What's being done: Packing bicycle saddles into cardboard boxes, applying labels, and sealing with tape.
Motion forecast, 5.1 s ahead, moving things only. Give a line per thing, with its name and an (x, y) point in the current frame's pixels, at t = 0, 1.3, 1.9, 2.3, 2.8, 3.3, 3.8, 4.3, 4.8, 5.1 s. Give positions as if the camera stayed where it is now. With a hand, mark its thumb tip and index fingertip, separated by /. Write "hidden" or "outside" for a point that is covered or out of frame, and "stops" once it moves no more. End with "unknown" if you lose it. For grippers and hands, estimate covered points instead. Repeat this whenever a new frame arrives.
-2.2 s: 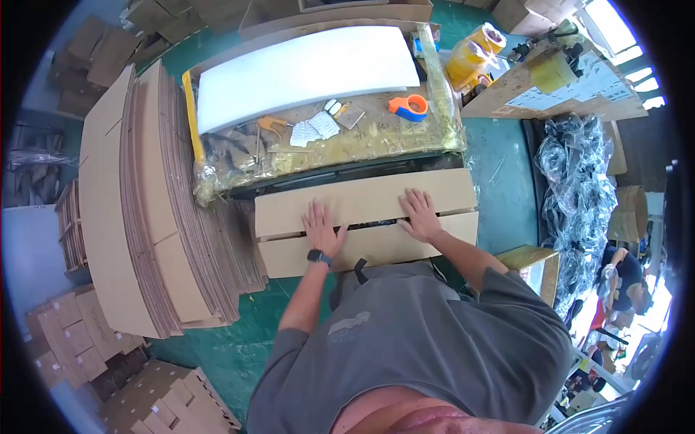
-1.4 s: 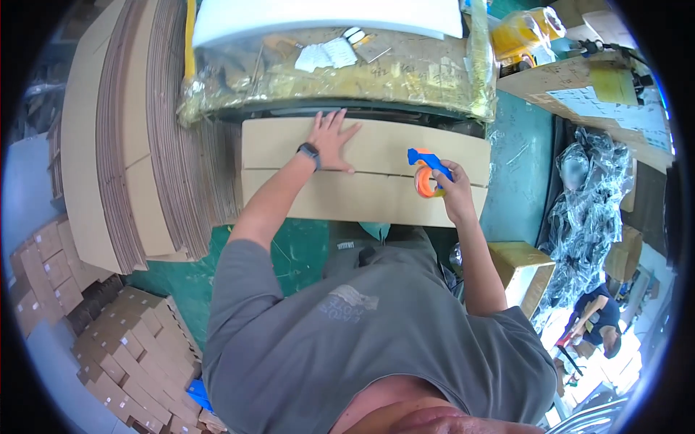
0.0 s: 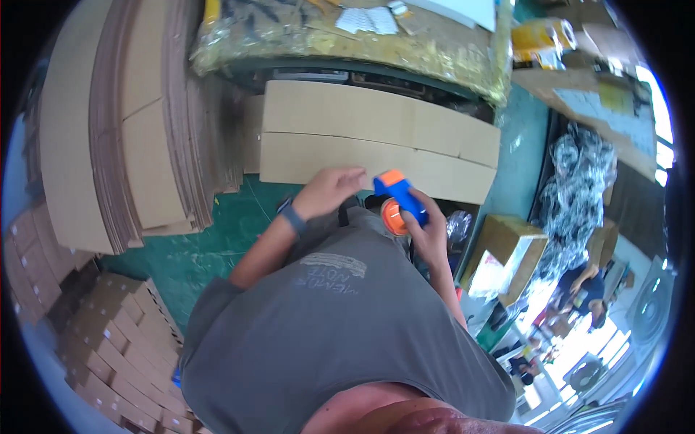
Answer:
long cardboard box: (378, 141) (351, 158) (382, 163) (368, 157) stops
orange and blue tape dispenser: (399, 200) (429, 186) (466, 204) (492, 113) (479, 53) stops
white label sticker: hidden hidden hidden hidden hidden (352, 19) (475, 169) (486, 236) (499, 229) (502, 223)
left hand: (362, 183)/(364, 168) (265, 119)/(241, 115) (427, 162)/(410, 142) (425, 165)/(407, 145) (381, 29)/(366, 34) (362, 21)/(356, 26) (463, 161)/(458, 163) (481, 236)/(476, 234) (494, 224)/(488, 218) (497, 231)/(491, 231)
right hand: (401, 216)/(408, 195) (418, 198)/(410, 180) (467, 215)/(466, 203) (492, 113)/(495, 100) (464, 143)/(468, 125) (452, 221)/(454, 205) (502, 190)/(495, 183) (500, 231)/(494, 229) (506, 237)/(506, 241) (499, 241)/(501, 244)

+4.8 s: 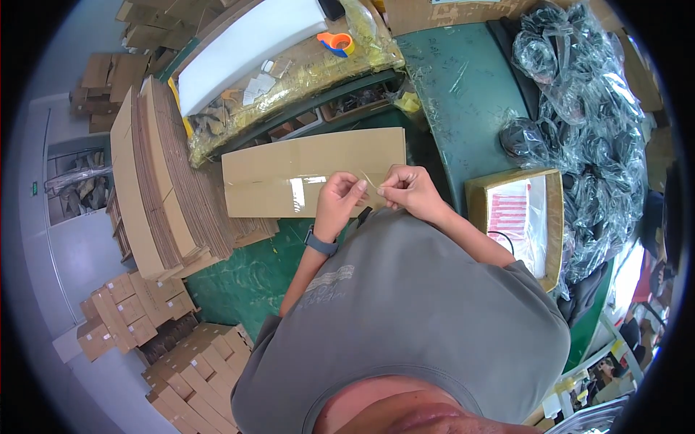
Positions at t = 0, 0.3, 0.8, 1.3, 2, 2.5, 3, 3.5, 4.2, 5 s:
long cardboard box: (309, 174) (309, 174) (309, 174) (309, 174) (317, 176) (315, 179) (297, 207) (268, 267) (205, 355) (172, 422)
white label sticker: (369, 186) (373, 177) (329, 186) (358, 170) hidden hidden hidden hidden hidden hidden
yellow label backing paper: (370, 184) (374, 176) (376, 110) hidden hidden hidden hidden hidden hidden hidden
left hand: (360, 183)/(359, 181) (369, 189)/(372, 192) (326, 200)/(326, 198) (349, 185)/(353, 176) (354, 222)/(357, 206) (231, 175)/(226, 185) (217, 230)/(229, 240) (241, 312)/(253, 311) (201, 389)/(210, 392) (200, 430)/outside
right hand: (380, 190)/(386, 195) (374, 199)/(382, 201) (386, 112)/(386, 111) (388, 122)/(390, 127) (408, 138)/(415, 141) (404, 154)/(420, 169) (495, 133)/(485, 130) (184, 151)/(190, 152) (135, 329)/(138, 331) (149, 409)/(149, 406)

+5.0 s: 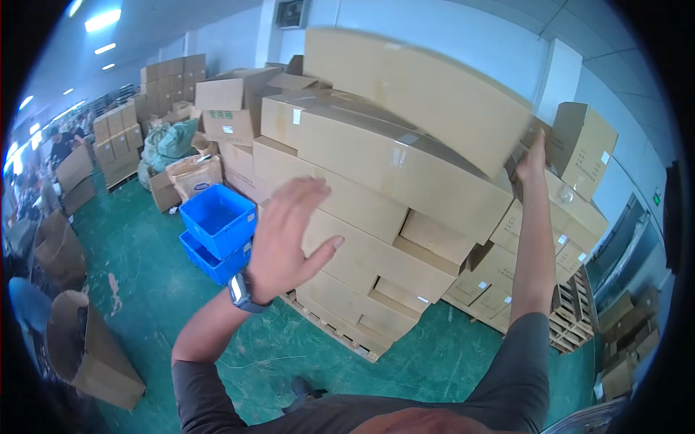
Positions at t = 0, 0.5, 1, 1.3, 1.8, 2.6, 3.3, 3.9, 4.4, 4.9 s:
long cardboard box: (418, 92) (378, 102) (370, 93) (370, 95) (374, 100) (399, 99) hidden hidden hidden hidden
left hand: (335, 238)/(327, 189) (316, 117)/(312, 102) (301, 92)/(288, 89) (304, 94)/(301, 94) (305, 96)/(308, 95) (352, 302)/(364, 299) unknown
right hand: (541, 125)/(526, 127) (424, 133)/(440, 123) (441, 127)/(457, 124) (440, 134)/(459, 125) (441, 139)/(464, 128) (355, 390)/(374, 391) outside unknown

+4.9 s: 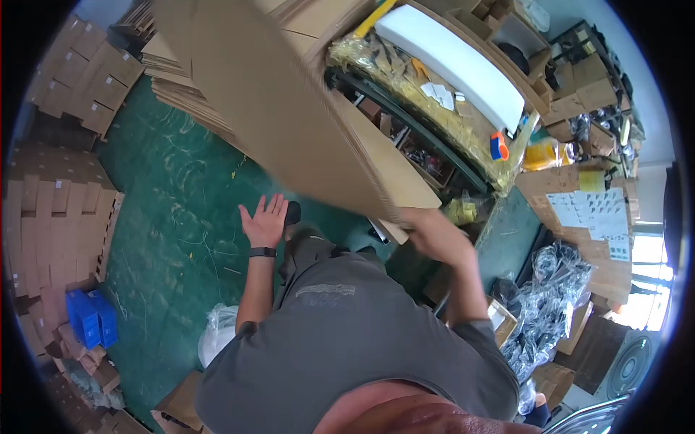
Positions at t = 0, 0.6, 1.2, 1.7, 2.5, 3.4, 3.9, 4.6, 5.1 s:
orange and blue tape dispenser: (498, 146) (498, 146) (498, 146) (498, 146) (498, 148) (432, 139) (395, 247) (402, 228) (331, 161)
long cardboard box: (288, 114) (380, 242) (412, 178) (401, 165) (417, 177) (379, 167) (400, 172) (403, 163) (376, 179)
left hand: (240, 201)/(261, 191) (246, 207)/(232, 203) (255, 208)/(250, 175) (322, 215)/(323, 197) (382, 171)/(384, 141) (396, 180)/(403, 140) (396, 175)/(402, 136) (373, 206)/(387, 191) (276, 151)/(270, 156)
right hand: (408, 232)/(392, 212) (482, 274)/(473, 259) (517, 168)/(513, 176) (451, 203)/(461, 186) (487, 150)/(492, 147) (426, 119)/(431, 126) (391, 247)/(399, 242) (414, 248)/(413, 221) (347, 161)/(339, 150)

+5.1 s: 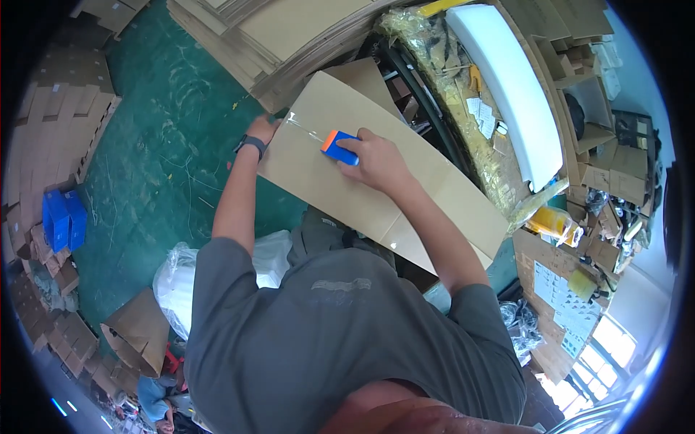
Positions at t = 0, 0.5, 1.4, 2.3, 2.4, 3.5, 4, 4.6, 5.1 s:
orange and blue tape dispenser: (341, 148) (477, 246) (485, 242) (522, 208) stops
long cardboard box: (382, 179) (399, 191) (420, 216) (401, 200) (435, 183) (453, 198) (442, 198) stops
black saddle in plastic bag: hidden hidden hidden hidden hidden (450, 340) (487, 334) (486, 280) (402, 133)
black saddle in plastic bag: hidden hidden hidden hidden hidden (500, 329) (500, 329) (499, 326) (425, 208)
left hand: (289, 105)/(282, 106) (306, 95)/(281, 92) (435, 198)/(426, 170) (294, 91)/(286, 89) (241, 82)/(271, 74) (423, 221)/(421, 221) (471, 338)/(493, 317) (473, 309)/(473, 293) (395, 148)/(387, 130)
right hand: (356, 162)/(354, 144) (474, 258)/(473, 241) (484, 246)/(490, 236) (500, 284)/(497, 286) (493, 331)/(497, 321) (453, 319)/(455, 321) (484, 355)/(491, 339) (497, 339)/(493, 342) (452, 231)/(454, 225)

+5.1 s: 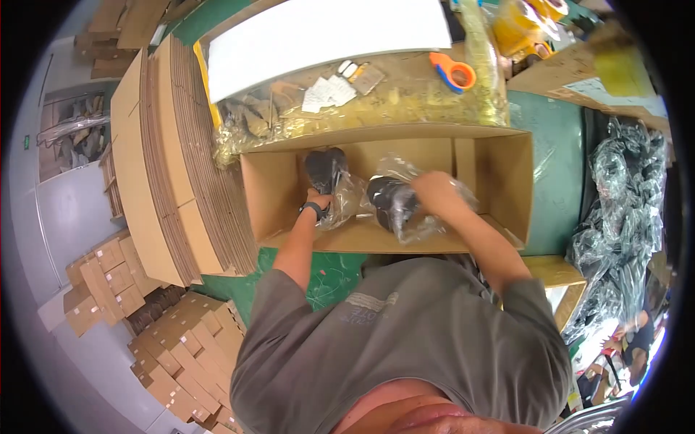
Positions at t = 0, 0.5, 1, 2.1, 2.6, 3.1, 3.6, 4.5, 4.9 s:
black saddle in plastic bag: (326, 177) (302, 174) (305, 180) (305, 180) (305, 180) (305, 180) (305, 180) hidden hidden
black saddle in plastic bag: (396, 201) (345, 186) (339, 178) (339, 178) (339, 178) (339, 178) (339, 178) hidden hidden
black saddle in plastic bag: hidden hidden (617, 165) hidden (424, 180) (341, 174) (413, 178) hidden hidden
black saddle in plastic bag: hidden hidden (555, 186) (556, 175) (616, 219) (420, 190) (387, 187) (515, 203) (515, 203)
black saddle in plastic bag: hidden hidden hidden hidden hidden hidden hidden (586, 209) (535, 208)
black saddle in plastic bag: hidden hidden hidden hidden hidden hidden hidden (595, 262) (572, 248)
left hand: (333, 197)/(318, 192) (318, 193)/(295, 179) (485, 198)/(493, 165) (508, 218)/(486, 175) (433, 207)/(433, 197) (389, 189)/(370, 185) (361, 216)/(353, 207) (567, 209)/(556, 204) (526, 218)/(523, 216)
right hand: (423, 198)/(420, 190) (394, 186)/(384, 178) (597, 132)/(605, 128) (544, 190)/(564, 190) (568, 247)/(582, 229) (448, 183)/(440, 173) (475, 185)/(473, 167) (568, 236)/(585, 224) (578, 276)/(588, 268)

